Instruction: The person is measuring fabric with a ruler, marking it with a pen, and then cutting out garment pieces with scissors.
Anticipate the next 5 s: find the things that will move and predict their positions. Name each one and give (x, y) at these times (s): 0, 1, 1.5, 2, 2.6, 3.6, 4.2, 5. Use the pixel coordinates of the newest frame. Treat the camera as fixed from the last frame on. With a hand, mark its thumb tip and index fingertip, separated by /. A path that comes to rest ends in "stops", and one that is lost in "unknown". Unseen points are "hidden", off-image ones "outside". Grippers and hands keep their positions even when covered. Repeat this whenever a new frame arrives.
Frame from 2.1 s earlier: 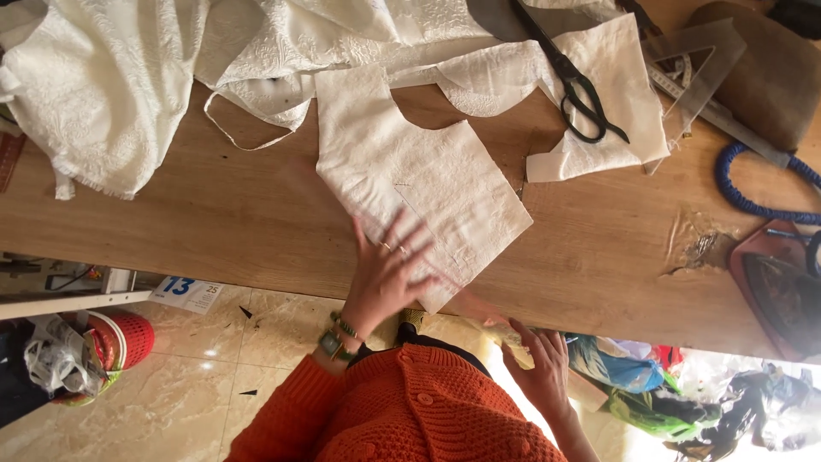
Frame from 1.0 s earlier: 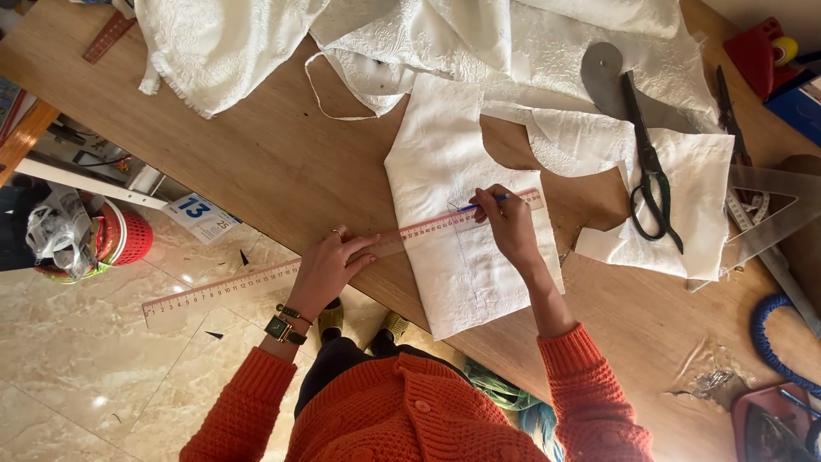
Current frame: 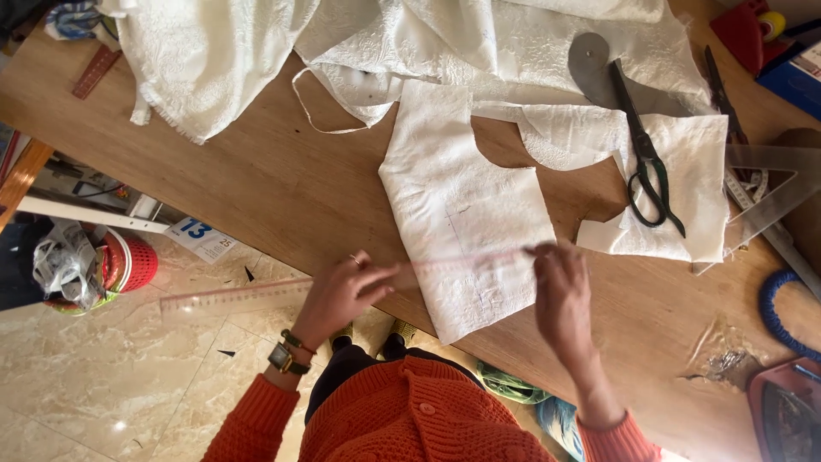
long clear ruler with red markings: (355, 281) (415, 249) (402, 244) (407, 246) (399, 250) (405, 265) (396, 245) (686, 369)
blue pen: (497, 216) (555, 240) (525, 216) (525, 224) (525, 232) (529, 241) (515, 204) hidden
white cut bodice fabric piece: (462, 218) (462, 218) (462, 218) (470, 223) (484, 243) (484, 244) (461, 222) (472, 227)
left hand: (387, 288)/(396, 273) (388, 276)/(407, 254) (392, 266)/(397, 249) (423, 179)/(394, 146) (468, 264)/(466, 253) (437, 232)/(436, 224) (341, 268)/(327, 253) (455, 254)/(481, 236)
right hand: (540, 260)/(527, 261) (478, 258)/(476, 243) (465, 234)/(459, 222) (473, 238)/(461, 222) (470, 248)/(462, 234) (476, 258)/(476, 252) (446, 244)/(458, 219) (594, 419)/(584, 428)

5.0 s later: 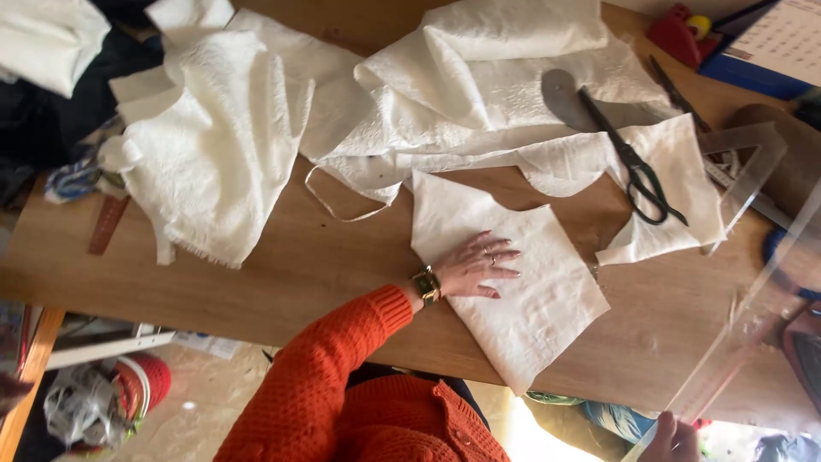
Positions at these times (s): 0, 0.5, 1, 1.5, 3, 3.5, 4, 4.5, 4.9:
long clear ruler with red markings: (734, 344) (657, 266) (582, 189) (644, 222) (441, 292) (381, 272) (373, 264) stops
blue pen: hidden hidden hidden hidden (554, 284) (571, 251) (551, 254) stops
white cut bodice fabric piece: (508, 269) (465, 270) (496, 286) (538, 289) (517, 277) stops
left hand: (500, 298)/(518, 275) (488, 285)/(453, 259) (494, 319)/(504, 288) (557, 298)/(510, 280) (396, 277)/(418, 278) (335, 276)/(323, 273) (338, 261)/(327, 259) (343, 266)/(329, 263) (346, 264)/(344, 262)

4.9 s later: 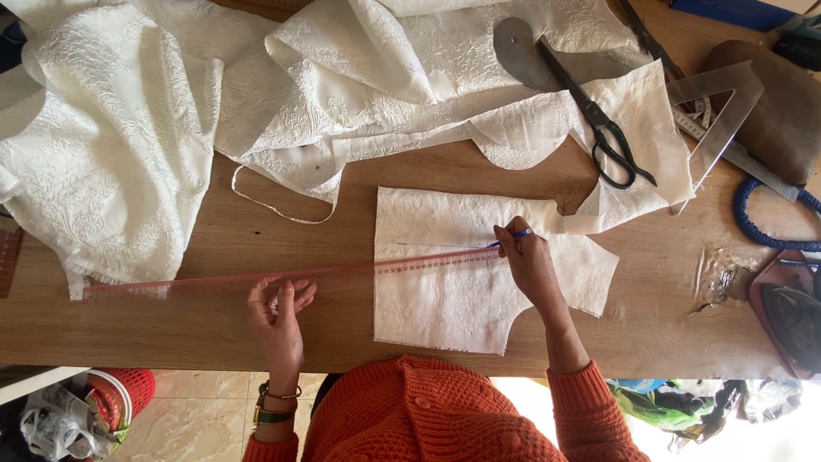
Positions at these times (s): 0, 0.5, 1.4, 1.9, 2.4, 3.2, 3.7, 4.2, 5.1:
long clear ruler with red markings: (314, 280) (310, 280) (314, 261) (321, 258) (323, 259) (325, 260) (325, 261) (327, 259) (72, 267)
blue pen: (509, 239) (510, 240) (486, 248) (462, 249) (406, 244) (415, 243) (406, 246) (404, 248) hidden
white cut bodice fabric piece: (478, 268) (478, 268) (478, 268) (478, 268) (478, 268) (478, 268) (478, 268) (478, 268) (494, 254)
left hand: (286, 283)/(285, 279) (284, 282)/(284, 278) (282, 262)/(280, 255) (284, 256)/(282, 253) (285, 257)/(282, 253) (284, 257)/(284, 256) (286, 257)/(285, 256) (287, 256)/(285, 257) outside
right hand: (499, 229)/(506, 246) (497, 233)/(507, 246) (473, 239)/(481, 250) (445, 243)/(447, 255) (390, 245)/(400, 245) (401, 246)/(409, 246) (394, 248)/(403, 249) (392, 249)/(400, 250) (544, 235)/(538, 216)

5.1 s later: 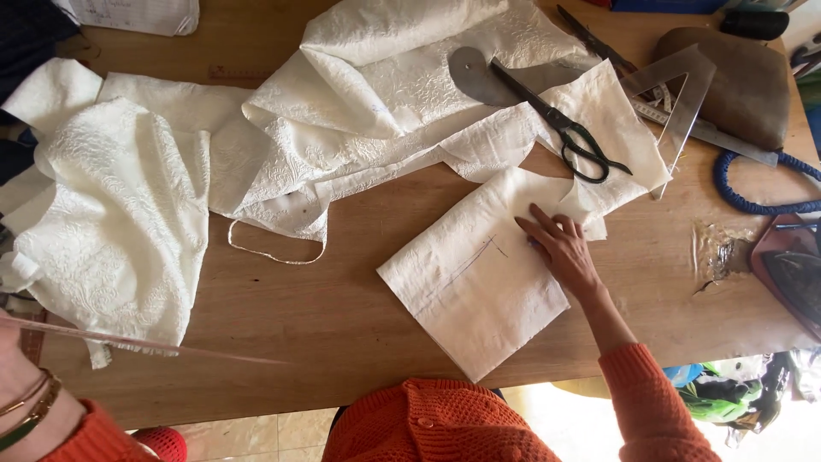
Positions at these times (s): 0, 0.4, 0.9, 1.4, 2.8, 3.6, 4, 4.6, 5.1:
long clear ruler with red markings: (90, 336) (314, 321) (311, 341) (309, 347) (321, 360) (330, 364) (332, 369) stops
blue pen: hidden hidden (495, 239) (459, 240) (435, 261) (415, 297) (414, 312) (400, 326) (398, 342)
white cut bodice fabric piece: (485, 266) (446, 259) (437, 259) stops
left hand: outside/(1, 289) (352, 290)/(360, 259) (364, 305)/(374, 278) (359, 303)/(369, 276) (364, 310)/(372, 284) (366, 312)/(371, 285) stops
right hand: (530, 240)/(520, 222) (467, 219)/(454, 206) (499, 233)/(468, 225) (472, 234)/(457, 236) (430, 261)/(424, 263) (404, 296)/(403, 296) (400, 310)/(400, 309) (390, 330)/(389, 326) (382, 340)/(385, 333)

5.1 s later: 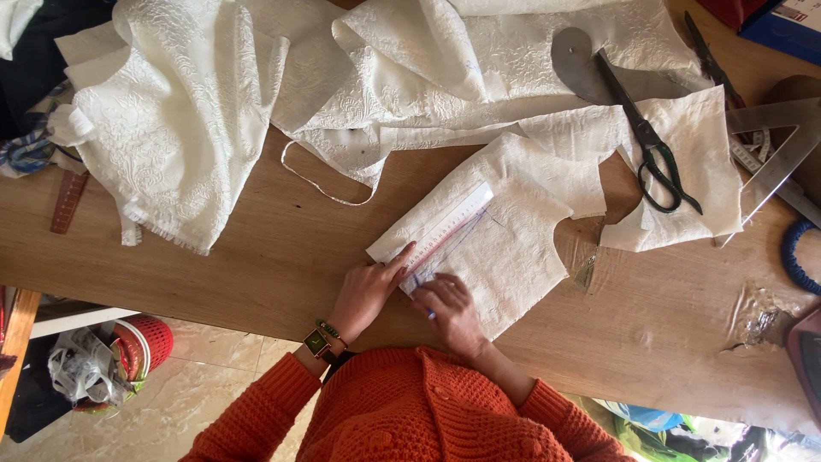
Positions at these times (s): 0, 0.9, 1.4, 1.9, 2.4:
long clear ruler with red markings: (351, 318) (308, 286) (285, 245) stops
blue pen: (425, 308) (481, 297) (590, 298) (611, 319) (628, 338)
left hand: (401, 275)/(412, 247) (364, 246)/(378, 218) (359, 213)/(360, 181) (463, 336)/(466, 319) (485, 332)/(484, 323)
right hand: (411, 301)/(414, 295) (476, 280)/(465, 266) (536, 262)/(564, 245) (560, 274)/(575, 266) (574, 302)/(585, 294)

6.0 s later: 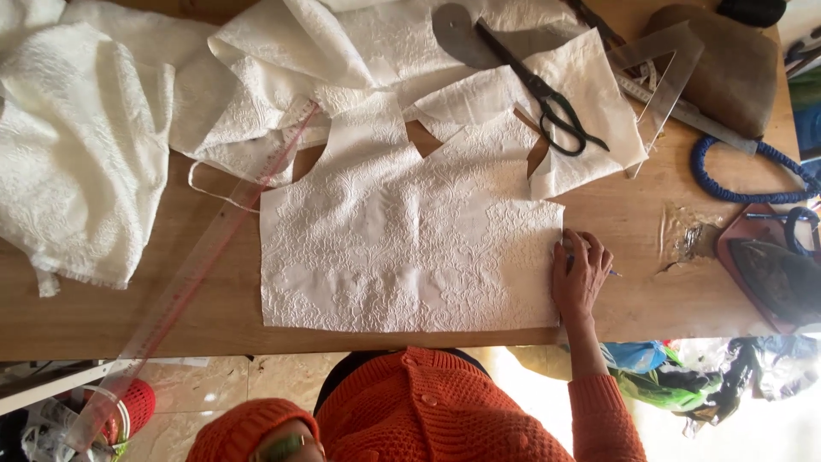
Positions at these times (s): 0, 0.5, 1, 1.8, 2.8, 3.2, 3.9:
blue pen: (611, 269) (613, 286) (602, 297) (622, 314) (513, 259) (610, 207) hidden
white cut bodice fabric piece: (410, 231) (409, 231) (411, 232) (421, 228) (477, 214) (572, 203) (707, 119)
right hand: (558, 246)/(569, 233) (560, 256)/(572, 242) (549, 262)/(570, 247) (578, 280)/(589, 262) (488, 257)/(495, 238) (583, 196)/(573, 196) (718, 152)/(748, 151)

